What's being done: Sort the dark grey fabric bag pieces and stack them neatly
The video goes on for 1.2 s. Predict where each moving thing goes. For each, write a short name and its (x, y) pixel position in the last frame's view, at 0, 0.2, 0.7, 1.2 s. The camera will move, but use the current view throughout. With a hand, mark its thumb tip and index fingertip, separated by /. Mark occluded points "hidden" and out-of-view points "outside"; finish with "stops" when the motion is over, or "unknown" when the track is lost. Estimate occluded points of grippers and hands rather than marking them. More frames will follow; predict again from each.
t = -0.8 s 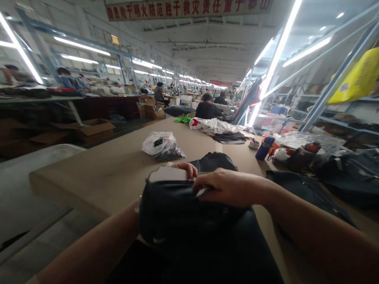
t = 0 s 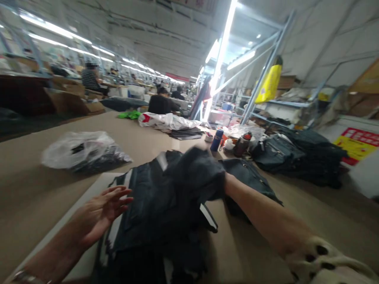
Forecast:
dark grey fabric bag piece: (192, 180) (216, 163) (244, 186) (240, 184)
dark grey fabric bag piece: (145, 207) (145, 207) (145, 207) (158, 189)
right hand: (201, 153)/(205, 165) (234, 145)/(233, 153) (238, 164)/(238, 163) (130, 208)/(129, 211)

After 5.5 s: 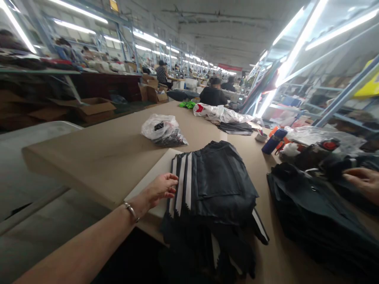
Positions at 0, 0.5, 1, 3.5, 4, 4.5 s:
dark grey fabric bag piece: (220, 180) (222, 172) (223, 170) (183, 193) (270, 191) (352, 218)
left hand: (180, 181)/(179, 180) (186, 183)/(186, 184) (196, 174)/(195, 173) unknown
right hand: (326, 176)/(325, 173) (193, 179)/(195, 183) (198, 172)/(201, 174) (224, 165)/(220, 173) (314, 154)/(298, 157) (326, 175)/(325, 169)

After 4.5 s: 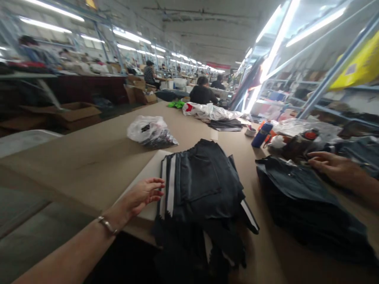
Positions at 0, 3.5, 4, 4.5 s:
dark grey fabric bag piece: (204, 181) (197, 225) (264, 210) (313, 200)
right hand: (303, 163)/(302, 158) (224, 181)/(220, 187) unknown

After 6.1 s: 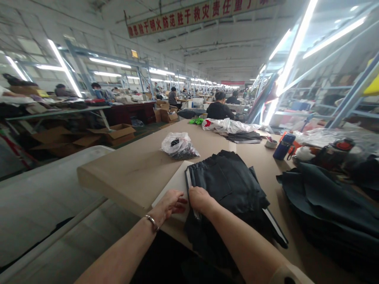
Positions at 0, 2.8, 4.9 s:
dark grey fabric bag piece: (225, 183) (271, 209) hidden
left hand: (187, 192)/(186, 196) (227, 186)/(227, 183) (206, 186)/(203, 188)
right hand: (191, 201)/(190, 195) (264, 175)/(253, 178) unknown

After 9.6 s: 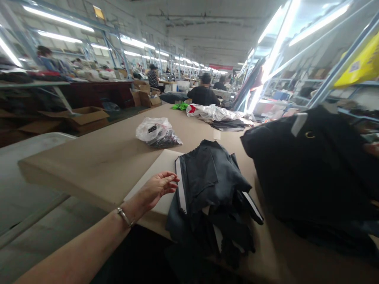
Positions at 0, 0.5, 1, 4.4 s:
dark grey fabric bag piece: (210, 175) (212, 172) (216, 172) (349, 175)
left hand: (176, 178)/(175, 178) (168, 187)/(166, 184) (163, 192)/(162, 188) (186, 181)/(184, 179)

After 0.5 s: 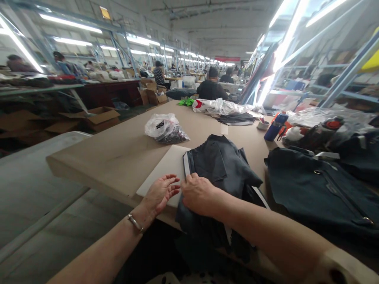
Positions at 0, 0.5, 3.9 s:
dark grey fabric bag piece: (220, 166) (224, 166) outside
left hand: (177, 180)/(175, 177) (173, 185)/(172, 181) (194, 174)/(193, 173)
right hand: (186, 197)/(187, 189) (194, 177)/(194, 177) outside

